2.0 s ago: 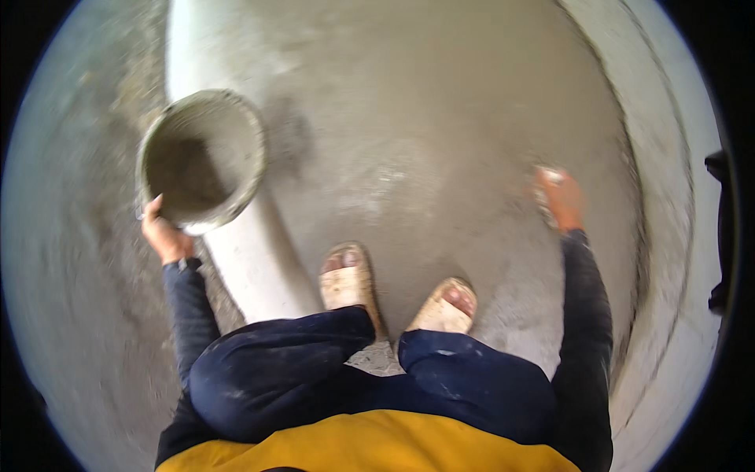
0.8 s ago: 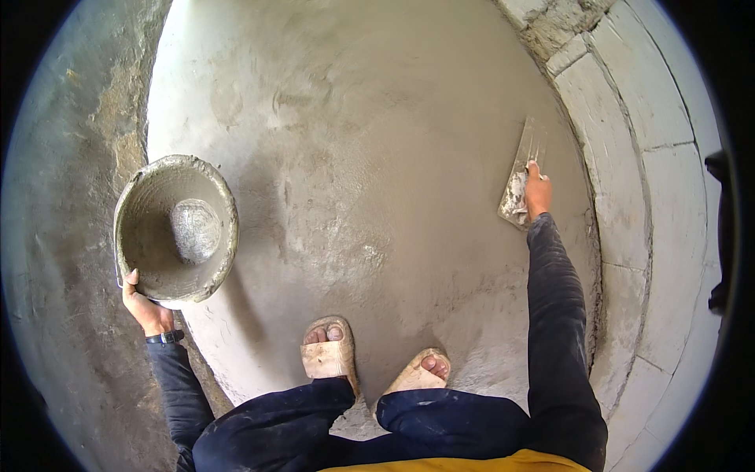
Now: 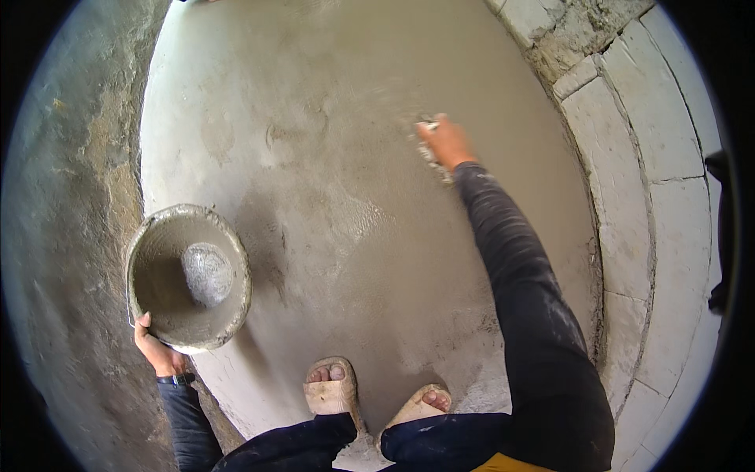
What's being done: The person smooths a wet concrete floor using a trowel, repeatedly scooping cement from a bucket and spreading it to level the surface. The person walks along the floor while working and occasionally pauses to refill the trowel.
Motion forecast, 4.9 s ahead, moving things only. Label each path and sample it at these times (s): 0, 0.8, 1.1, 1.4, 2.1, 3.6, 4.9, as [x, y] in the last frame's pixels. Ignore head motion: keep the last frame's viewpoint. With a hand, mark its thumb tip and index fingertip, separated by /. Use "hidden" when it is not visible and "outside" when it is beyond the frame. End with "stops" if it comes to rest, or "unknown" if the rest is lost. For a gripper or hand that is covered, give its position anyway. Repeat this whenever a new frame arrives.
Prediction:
cement-coated green bucket: [189, 278] [181, 258] [184, 137] [206, 83] [196, 93] stops
rectangular steel trowel: [422, 136] [373, 297] [392, 334] [457, 258] [479, 176] [346, 141] [515, 196]
left hand: [146, 316]/[149, 301] [143, 296]/[147, 284] [147, 175]/[156, 169] [181, 117]/[190, 118] [271, 246]/[238, 220] [265, 205]/[236, 191] [256, 204]/[228, 188]
right hand: [421, 128]/[438, 121] [375, 319]/[389, 305] [419, 367]/[430, 349] [458, 300]/[469, 284] [460, 216]/[476, 205] [355, 153]/[375, 141] [524, 197]/[539, 202]

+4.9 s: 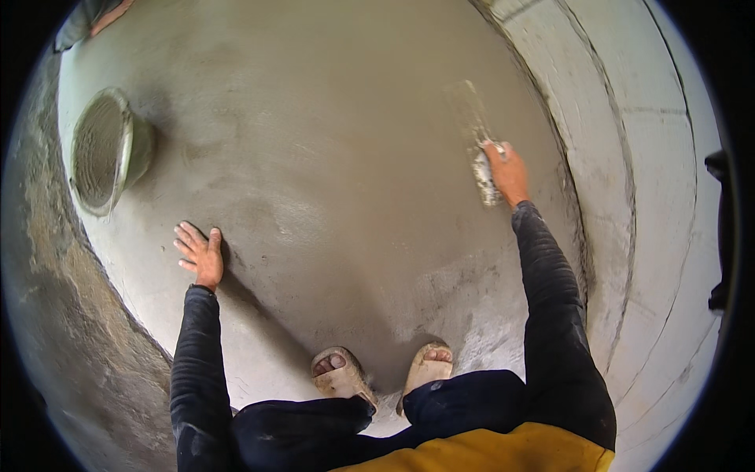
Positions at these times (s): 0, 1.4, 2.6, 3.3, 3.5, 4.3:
rectangular steel trowel: [478, 144] [349, 284] [414, 118] [390, 70] [321, 124] [368, 48]
right hand: [488, 146]/[504, 145] [354, 292]/[365, 269] [428, 125]/[443, 120] [392, 60]/[420, 57] [317, 132]/[339, 117] [367, 43]/[392, 30]

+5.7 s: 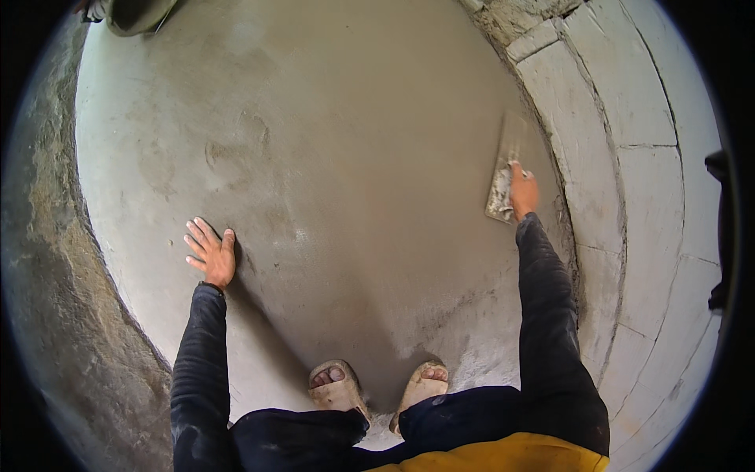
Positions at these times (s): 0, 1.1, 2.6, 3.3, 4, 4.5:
rectangular steel trowel: [508, 169] [522, 259] [520, 262] [522, 288] [522, 439] outside
left hand: [229, 232]/[196, 220] [209, 219]/[190, 207] [279, 443]/[313, 424] outside/[367, 457] outside/[379, 471] unknown
right hand: [512, 162]/[524, 172] [525, 264]/[537, 269] [554, 261]/[541, 249] [544, 289]/[526, 286] [529, 463]/outside outside

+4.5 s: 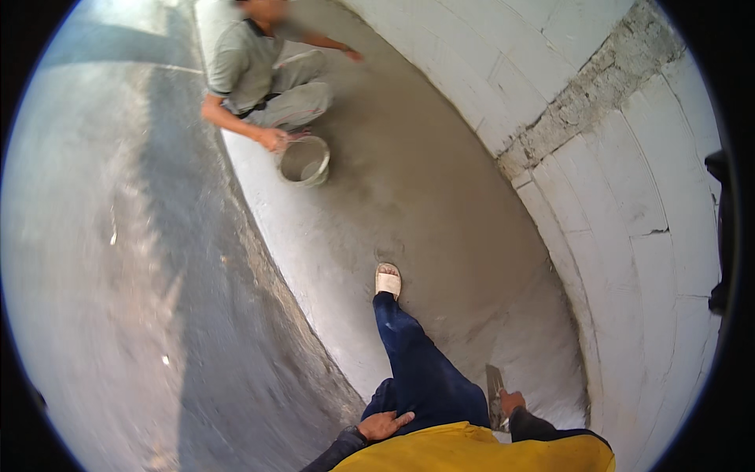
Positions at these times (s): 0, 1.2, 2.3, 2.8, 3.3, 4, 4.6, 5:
rectangular steel trowel: [497, 396] [427, 249] [430, 145] [457, 130] [395, 157] [474, 158] [397, 202] [470, 196]
left hand: [403, 421]/[411, 404] [274, 183]/[275, 182] [312, 145]/[306, 132] [310, 148]/[304, 133] [309, 148]/[302, 134] [316, 143]/[308, 128] [318, 145]/[315, 131] [309, 150]/[309, 134]
right hand: [500, 391]/[512, 398] [429, 244]/[444, 263] [428, 147]/[441, 153] [457, 130]/[470, 134] [395, 159]/[406, 162] [476, 156]/[490, 163] [392, 205]/[402, 213] [467, 192]/[473, 208]

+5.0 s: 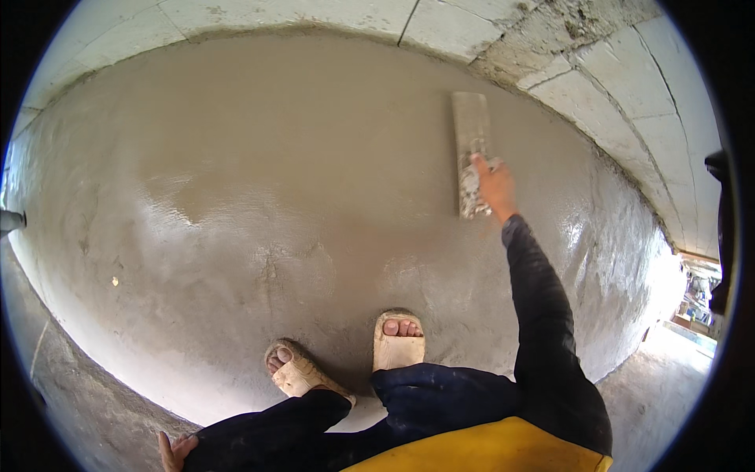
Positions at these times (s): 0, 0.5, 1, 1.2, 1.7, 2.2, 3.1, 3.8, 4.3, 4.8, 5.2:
rectangular steel trowel: [473, 155] [333, 184] [335, 307] [358, 227] [308, 280] [330, 276] [299, 315] [379, 242] [338, 308] [347, 275] [276, 253]
left hand: outside/[163, 433] outside/[163, 441] outside/[169, 448] outside/[170, 451] outside/[170, 457] outside/[170, 453] outside/[164, 446] outside/[151, 441] outside/[161, 450] outside/[166, 463] outside/[166, 470]
right hand: [471, 156]/[486, 169] [336, 188]/[361, 180] [350, 319]/[350, 298] [375, 241]/[387, 214] [325, 287]/[342, 270] [340, 281]/[344, 264] [308, 327]/[319, 307] [389, 250]/[408, 240] [352, 307]/[362, 290] [358, 280]/[356, 262] [288, 262]/[288, 239]

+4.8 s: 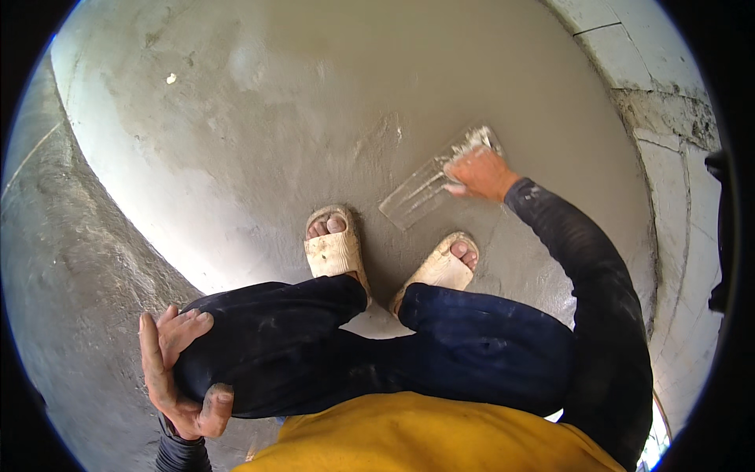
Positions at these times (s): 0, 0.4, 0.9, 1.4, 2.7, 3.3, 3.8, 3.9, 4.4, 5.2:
rectangular steel trowel: [440, 178] [387, 120] [414, 179] [432, 91] [430, 140] [578, 250] [532, 370] [469, 297] outside outside
left hand: [226, 386]/[142, 303] [226, 392]/[137, 313] [233, 396]/[137, 317] [228, 389]/[135, 303] [244, 374]/[193, 296] outside unknown
right hand: [448, 188]/[456, 171] [397, 134]/[406, 115] [421, 187]/[437, 171] [448, 109]/[468, 106] [419, 126]/[438, 127] [580, 260]/[599, 252] [558, 369]/[595, 367] [482, 324]/[574, 331] outside outside

